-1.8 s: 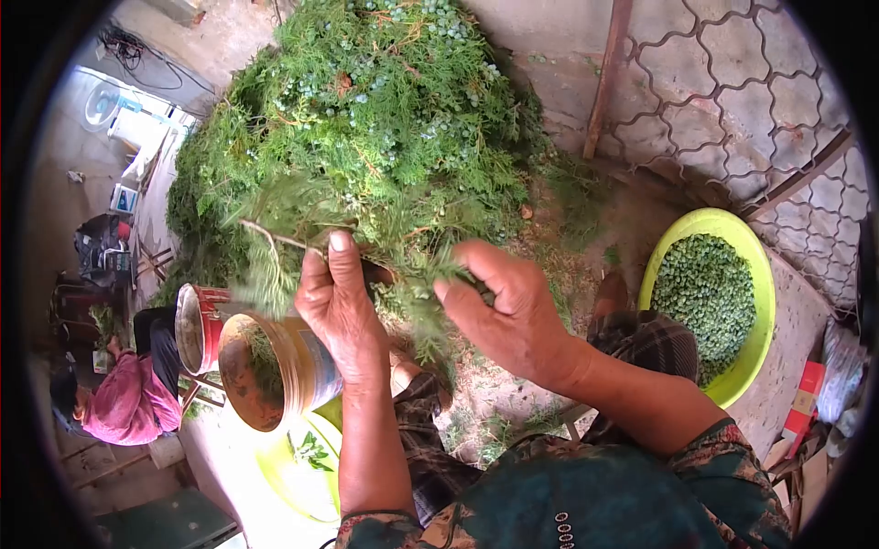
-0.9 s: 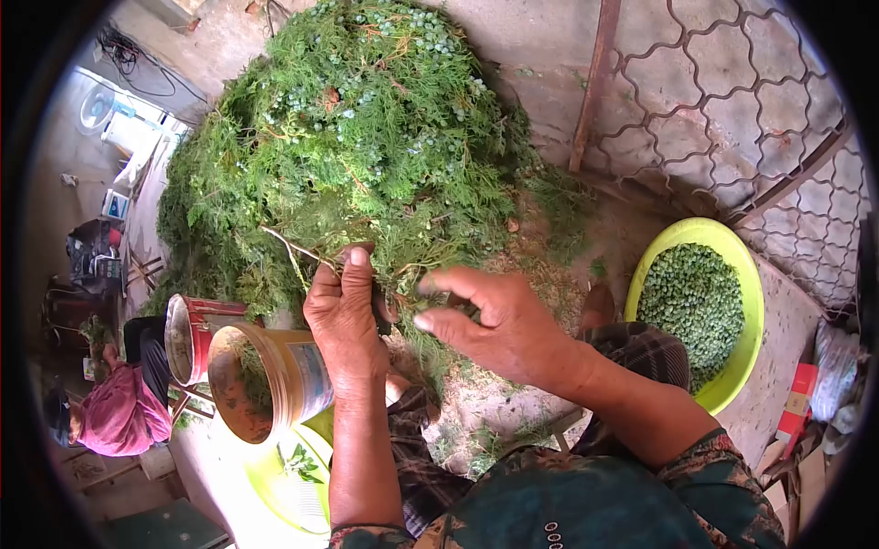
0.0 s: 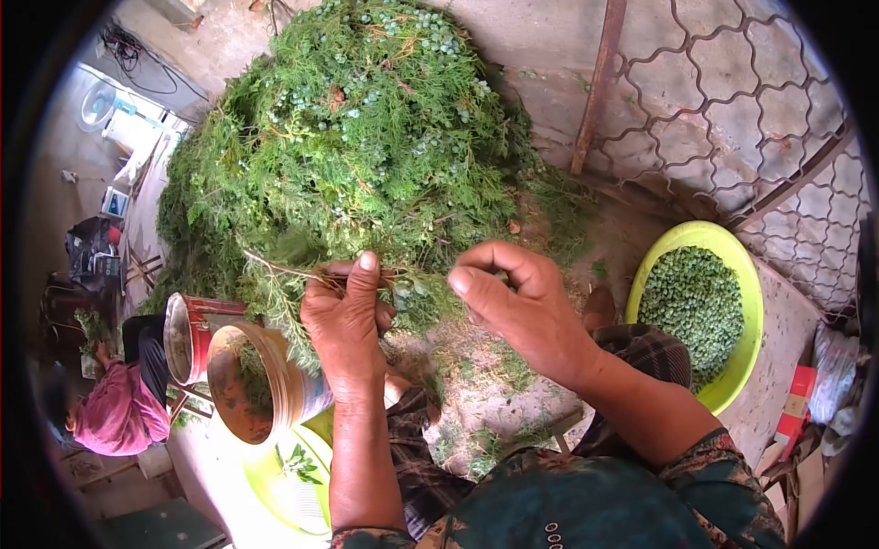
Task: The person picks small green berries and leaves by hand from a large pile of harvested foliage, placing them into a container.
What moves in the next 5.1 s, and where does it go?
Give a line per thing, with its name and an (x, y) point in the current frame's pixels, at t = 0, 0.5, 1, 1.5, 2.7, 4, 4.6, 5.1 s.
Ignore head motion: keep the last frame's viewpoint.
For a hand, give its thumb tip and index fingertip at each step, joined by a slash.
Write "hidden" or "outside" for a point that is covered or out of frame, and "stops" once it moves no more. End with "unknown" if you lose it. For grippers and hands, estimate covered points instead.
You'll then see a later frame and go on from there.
small cypress sprig: (354, 279) (360, 278) (347, 279) (355, 278) (338, 278) (280, 348) hidden hidden
handful of green berries: (474, 307) (476, 314) (478, 322) (496, 302) (476, 315) (481, 343) (459, 369) (490, 370)
left hand: (365, 254)/(362, 272) (398, 256)/(385, 277) (344, 246)/(340, 265) (364, 250)/(362, 267) (279, 259)/(310, 242) (303, 362)/(311, 353) (241, 507)/(236, 496) (465, 386)/(468, 364)
right hand: (455, 281)/(457, 291) (426, 316)/(433, 278) (463, 297)/(446, 307) (476, 256)/(463, 260) (475, 257)/(445, 294) (453, 319)/(449, 320) (471, 301)/(430, 346) (483, 315)/(452, 338)

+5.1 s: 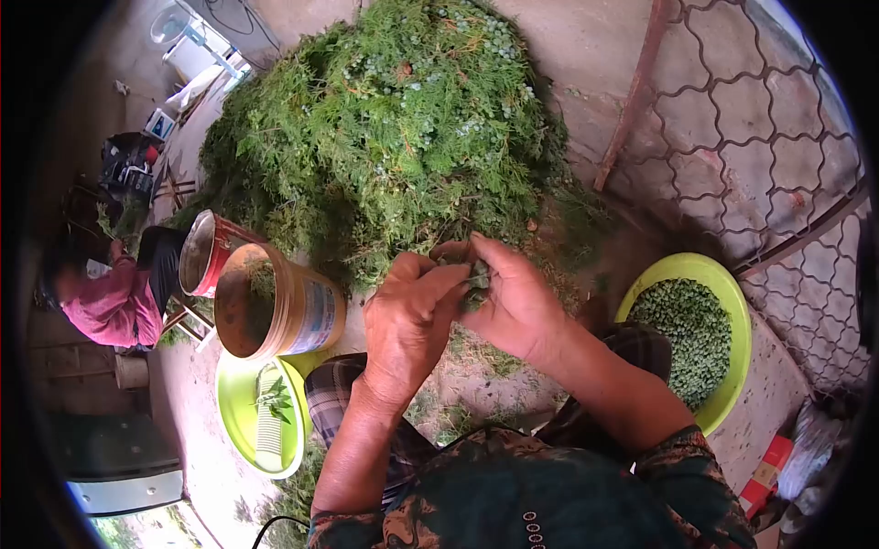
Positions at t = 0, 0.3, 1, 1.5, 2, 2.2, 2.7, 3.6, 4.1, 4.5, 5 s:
handful of green berries: (475, 283) (478, 280) (492, 301) (499, 285) (506, 269) (512, 258) (530, 258) (545, 257) (532, 259) stops
left hand: (452, 291)/(459, 269) (453, 269)/(450, 263) (399, 245)/(395, 250) (454, 276)/(450, 269) (388, 255)/(388, 248) (419, 280)/(417, 269) (491, 282)/(488, 275) (488, 261)/(491, 251) (492, 256)/(498, 240) (496, 268)/(508, 258) (490, 250)/(491, 242)
right hand: (479, 237)/(451, 246) (481, 242)/(470, 243) (469, 255)/(461, 258) (460, 285)/(447, 276) (505, 230)/(488, 229) (524, 219)/(495, 216) (540, 216)/(513, 213) (558, 215)/(525, 211) (535, 228)/(507, 215) (539, 227)/(513, 220) (537, 226)/(514, 225)

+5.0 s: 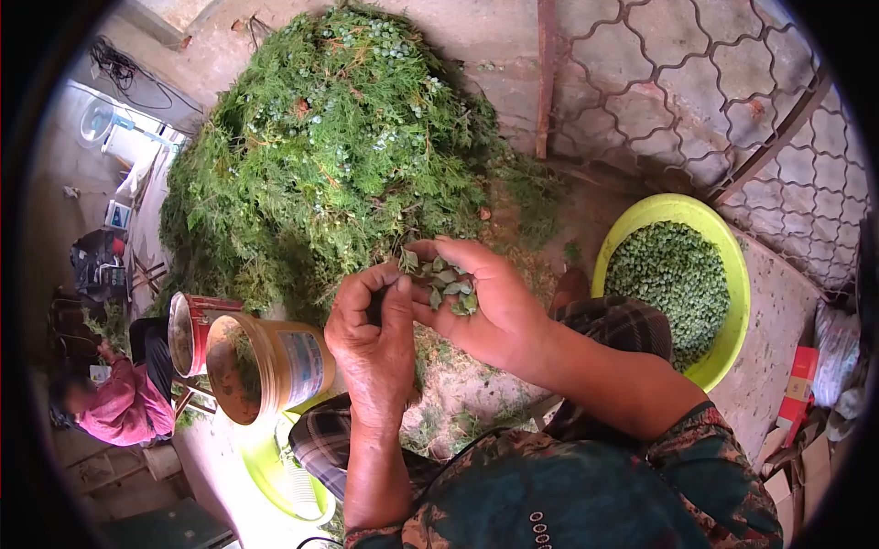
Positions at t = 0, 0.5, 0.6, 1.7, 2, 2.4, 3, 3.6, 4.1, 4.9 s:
handful of green berries: (449, 287) (440, 314) (455, 291) hidden hidden hidden hidden (496, 282) (502, 277) (511, 276)
left hand: (400, 284)/(399, 276) (391, 311)/(389, 306) (385, 321)/(384, 316) (421, 320)/(421, 315) (424, 291)/(419, 284) (474, 297)/(470, 290) (407, 312)/(397, 313) (480, 286)/(478, 283) (461, 241)/(457, 234) (448, 241)/(445, 239)
right hand: (445, 241)/(419, 248) (419, 258)/(416, 274) (437, 242)/(436, 258) (491, 254)/(489, 253) (490, 295)/(491, 296) (484, 277)/(481, 290) (494, 291)/(496, 298) (496, 268)/(490, 280) (498, 265)/(496, 274) (506, 264)/(503, 272)

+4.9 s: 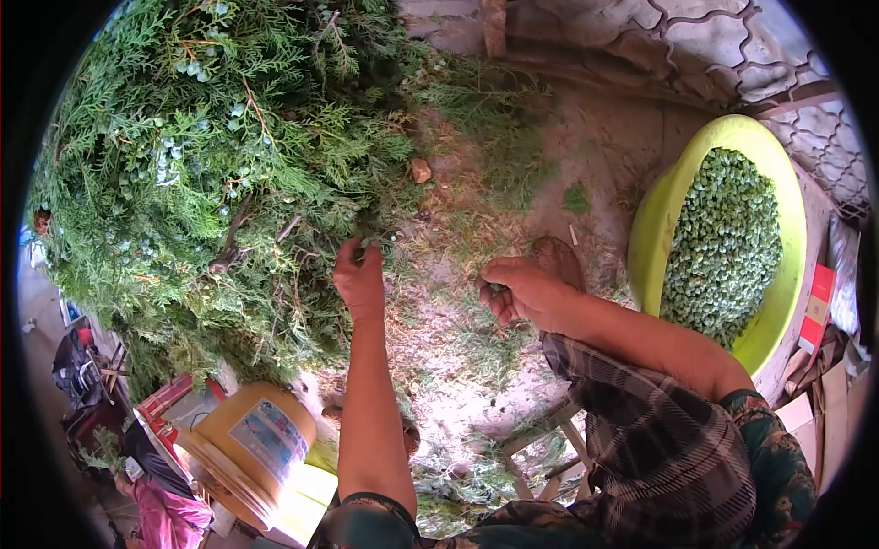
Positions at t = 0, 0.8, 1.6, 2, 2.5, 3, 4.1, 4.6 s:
long-stemmed cypress branch: (492, 121) (492, 121) (323, 172) (273, 343) (272, 498) outside (287, 532) (254, 485)
left hand: (374, 245)/(370, 239) (542, 166)/(555, 124) (238, 150)/(246, 132) (103, 491)/(100, 408) unknown
right hand: (484, 272)/(482, 285) (490, 335)/(529, 353) (568, 251)/(548, 256) (598, 369)/(525, 307) (793, 374)/(779, 323) unknown

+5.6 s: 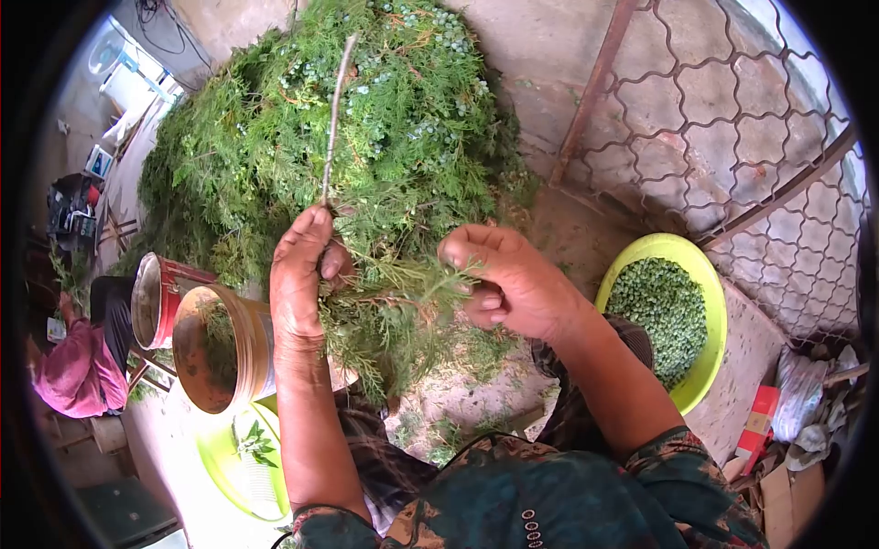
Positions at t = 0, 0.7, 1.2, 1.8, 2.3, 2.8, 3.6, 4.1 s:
long-stemmed cypress branch: (364, 281) (352, 278) (349, 275) (380, 291) (378, 284) (366, 285) (360, 279) (380, 285)
handful of green berries: hidden (479, 250) (551, 217) (452, 256) hidden hidden hidden hidden
left hand: (324, 211)/(339, 218) (300, 219)/(323, 216) (308, 223)/(326, 215) (348, 227)/(376, 225) (348, 231)/(363, 232) (331, 232)/(347, 229) (320, 241)/(337, 237) (341, 233)/(363, 228)
right hand: (456, 243)/(439, 256) (492, 215)/(466, 235) (538, 185)/(536, 195) (408, 276)/(418, 244) (408, 276)/(417, 241) (410, 277)/(412, 249) (658, 291)/(656, 286) (400, 302)/(419, 272)

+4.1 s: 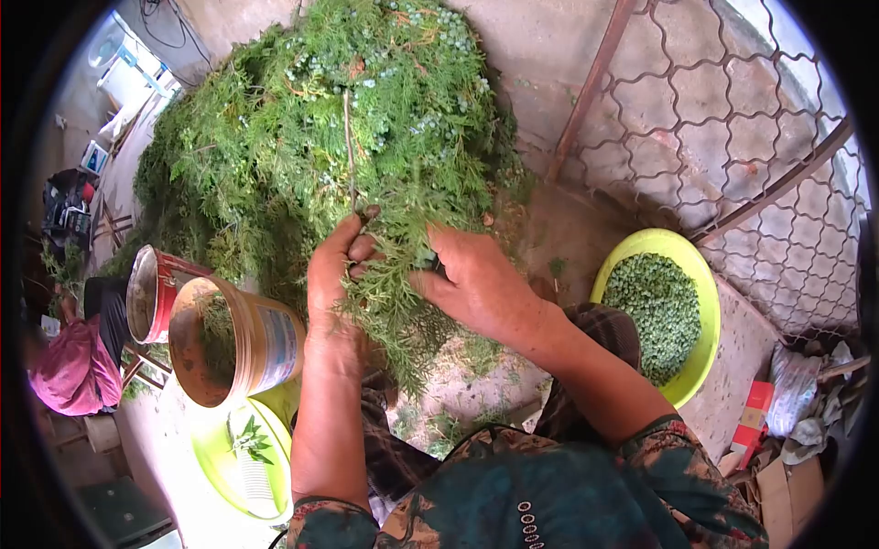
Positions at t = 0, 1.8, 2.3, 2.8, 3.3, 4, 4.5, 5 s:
long-stemmed cypress branch: (389, 268) (395, 226) (414, 227) (448, 242) (458, 257) (468, 271) (459, 284) (383, 274)
left hand: (351, 216)/(373, 212) (355, 219)/(362, 212) (375, 213)/(377, 196) (421, 262)/(421, 227) (428, 222)/(429, 223) (451, 223)/(452, 232) (429, 222)/(430, 225) (332, 212)/(350, 213)
right hand: (412, 281)/(430, 251) (649, 341)/(658, 330) (503, 201)/(514, 163) (486, 195)/(481, 191) (500, 166)/(500, 163) (460, 218)/(468, 192) (682, 166)/(682, 161) (639, 283)/(640, 271)

